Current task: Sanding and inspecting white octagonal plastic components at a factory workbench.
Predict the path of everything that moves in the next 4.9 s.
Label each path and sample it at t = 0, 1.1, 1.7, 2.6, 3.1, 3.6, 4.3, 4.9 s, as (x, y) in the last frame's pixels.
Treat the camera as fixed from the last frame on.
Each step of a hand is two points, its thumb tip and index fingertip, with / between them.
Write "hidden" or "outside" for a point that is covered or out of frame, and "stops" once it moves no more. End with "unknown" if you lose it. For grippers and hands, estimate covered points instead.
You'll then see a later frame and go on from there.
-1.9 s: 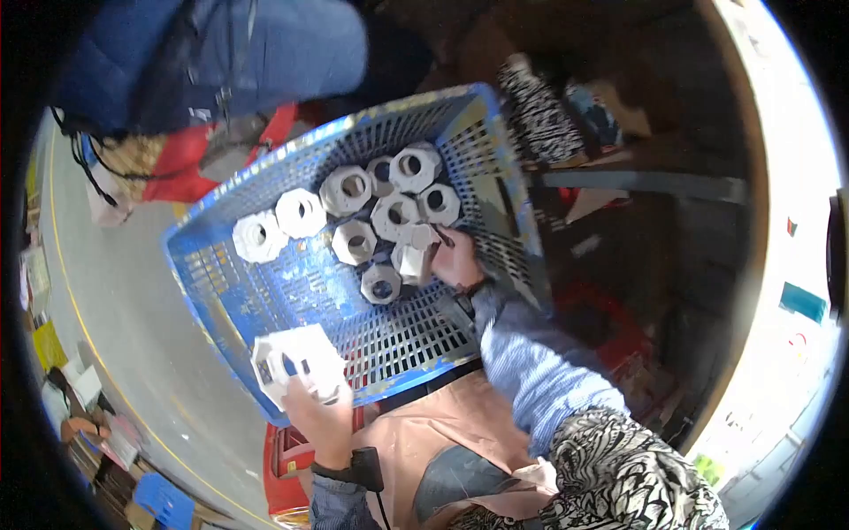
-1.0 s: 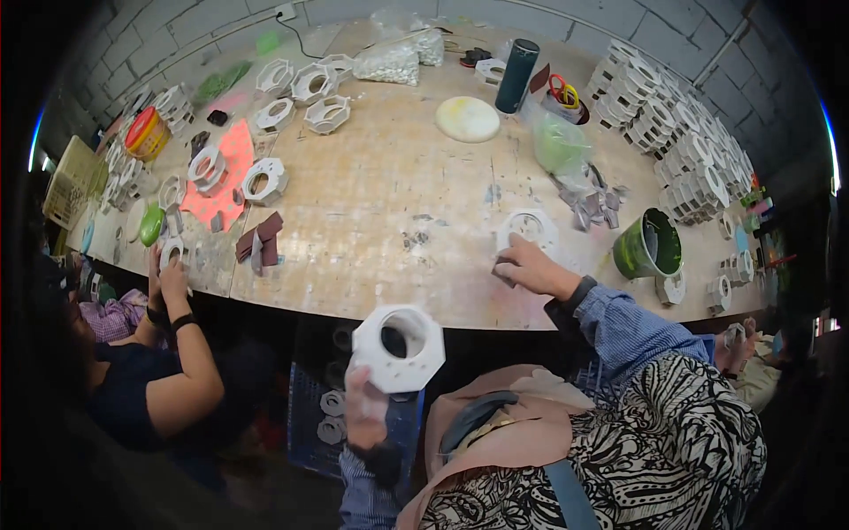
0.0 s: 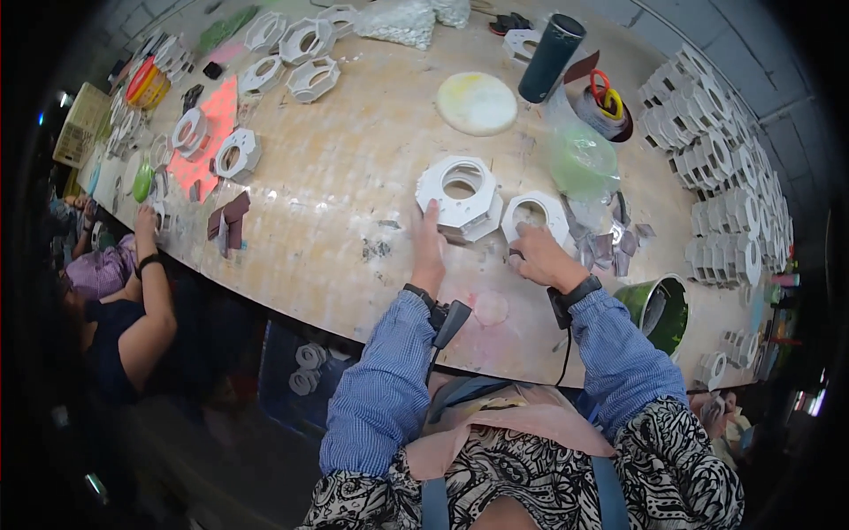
stack of white octagonal plastic components: (367, 331) (367, 331) (367, 331) (379, 333) (344, 364) (304, 416) (302, 370) (547, 211)
small piece of maroon sandpaper: (515, 254) (357, 410) (376, 336) (393, 345) hidden hidden (329, 358) (527, 231)
left hand: (431, 200)/(433, 191) (309, 398)/(311, 393) (338, 430)/(340, 428) (350, 420)/(354, 418) (351, 411)/(351, 408) (329, 426)/(311, 427) (335, 405)/(297, 376) (344, 367)/(331, 351)
right hand: (517, 260)/(518, 255) (358, 407)/(359, 401) (376, 340)/(378, 336) (393, 347)/(395, 345) (355, 353)/(354, 351) (314, 396)/(308, 397) (336, 347)/(331, 362) (523, 238)/(519, 236)

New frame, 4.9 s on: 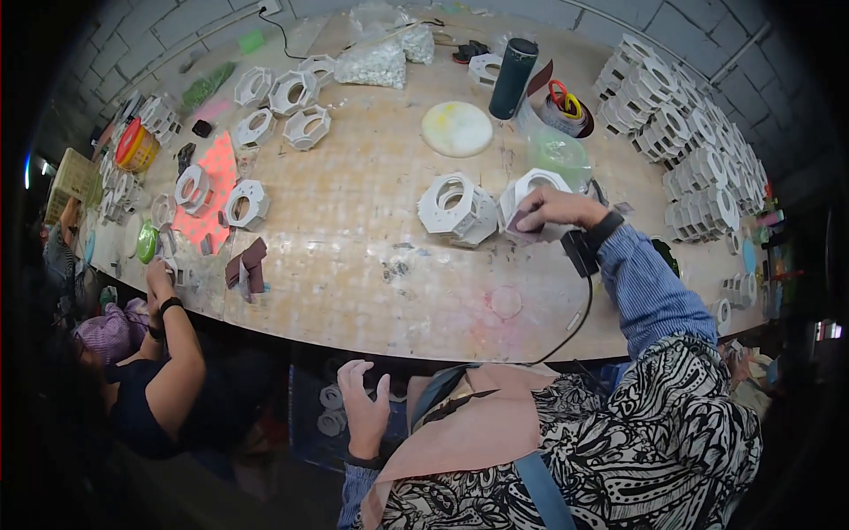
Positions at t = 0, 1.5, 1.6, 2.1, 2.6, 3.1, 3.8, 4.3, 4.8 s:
white octagonal plastic component: (393, 388) (393, 388) (393, 388) (396, 374) (376, 424) (383, 435) (386, 438) (371, 434) (377, 441)
stack of white octagonal plastic components: (401, 336) (401, 336) (401, 336) (401, 336) (401, 336) (401, 336) (401, 338) (392, 362) (404, 361)
small piece of maroon sandpaper: (523, 225) hidden hidden hidden (393, 434) hidden hidden hidden hidden
left hand: (387, 380)/(372, 366) (397, 468)/(402, 467) (399, 469)/(405, 468) (382, 459)/(393, 459) (381, 444)/(389, 435) (400, 442)/(398, 444) (403, 445)/(401, 446) (381, 442)/(387, 440) (391, 448)/(393, 446)
right hand: (521, 232)/(517, 232) (402, 389)/(404, 386) (409, 386)/(410, 384) (416, 379)/(415, 377) (406, 427)/(402, 428) (419, 346)/(421, 342) (419, 352)/(421, 343) (404, 358)/(408, 355) (426, 362)/(427, 359)

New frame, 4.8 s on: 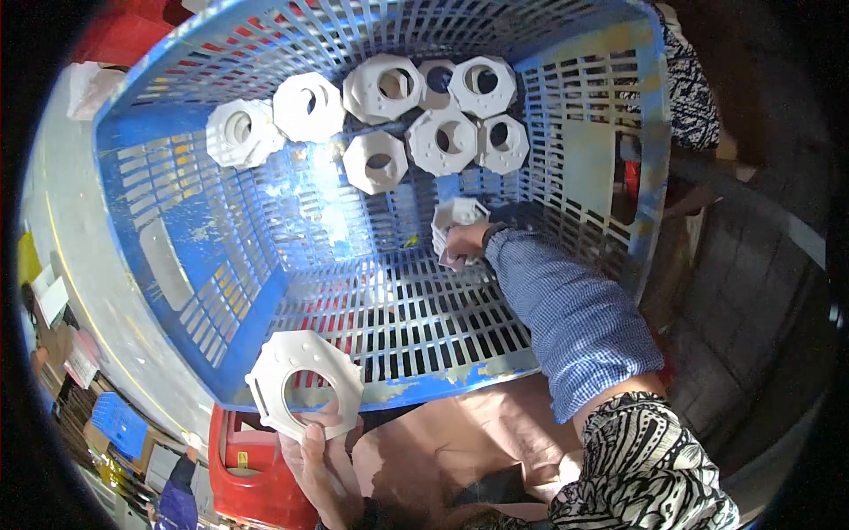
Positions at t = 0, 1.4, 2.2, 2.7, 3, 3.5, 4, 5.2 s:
white octagonal plastic component: (305, 386) hidden hidden hidden hidden hidden (741, 467) (749, 484)
small piece of maroon sandpaper: hidden hidden hidden (798, 397) (783, 416) (734, 505) (717, 495) hidden

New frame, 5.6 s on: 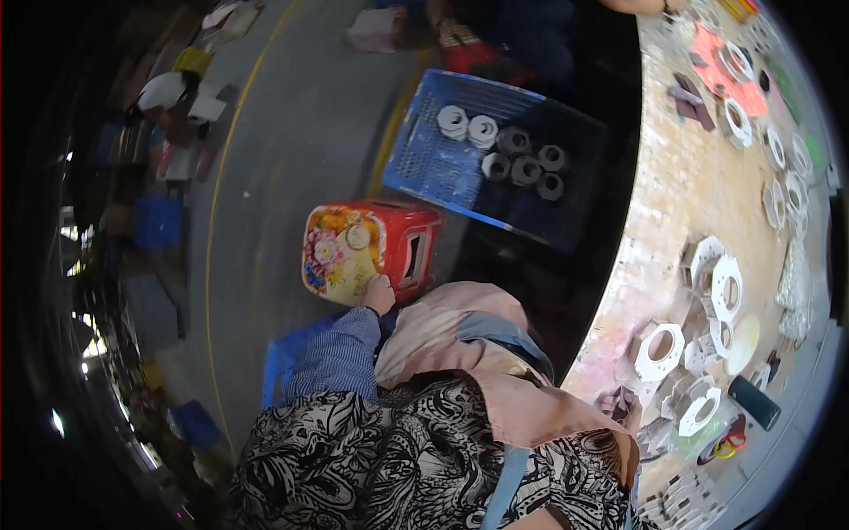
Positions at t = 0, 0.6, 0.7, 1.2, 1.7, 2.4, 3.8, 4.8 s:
small piece of maroon sandpaper: hidden (605, 444) (602, 454) (592, 451) (588, 435) (597, 397) hidden hidden
red plastic stool: (365, 252) (466, 147) (473, 139) (524, 163) (524, 163) hidden hidden hidden
right hand: (629, 394)/(621, 397) (607, 437)/(602, 442) (616, 446)/(604, 450) (603, 448)/(597, 439) (599, 431)/(592, 426) (608, 391)/(595, 389) (592, 391)/(586, 386) (585, 394)/(579, 391)

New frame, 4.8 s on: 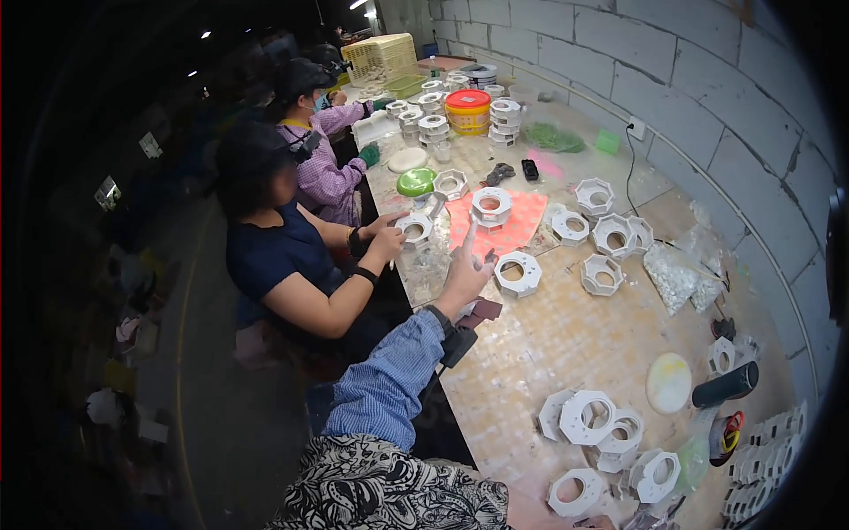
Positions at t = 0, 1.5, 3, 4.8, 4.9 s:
left hand: (486, 264)/(469, 220) (499, 418)/(507, 403) (485, 246)/(458, 200) (517, 254)/(494, 205) (519, 260)/(497, 213)

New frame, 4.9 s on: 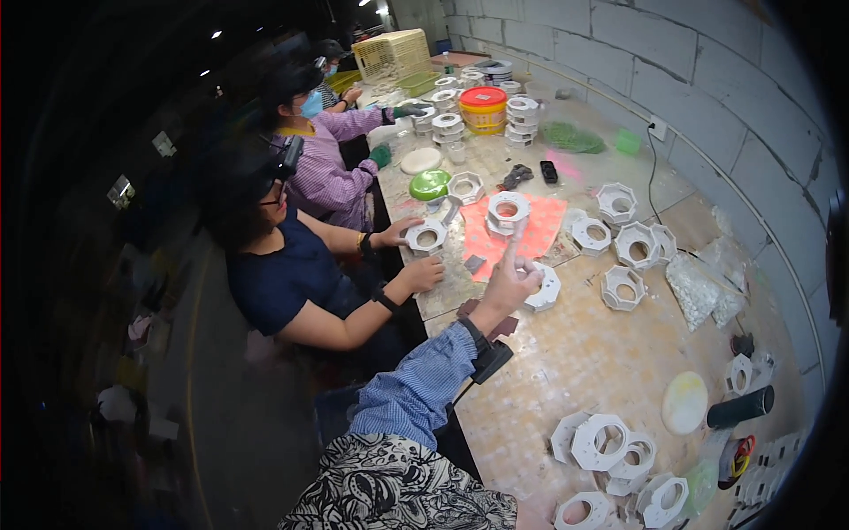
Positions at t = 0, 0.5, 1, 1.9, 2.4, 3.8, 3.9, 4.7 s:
left hand: (540, 277)/(517, 224) (549, 318)/(539, 264) (547, 378)/(552, 331) (489, 427)/(499, 416) (493, 436)/(509, 421) (501, 447)/(510, 438) stops

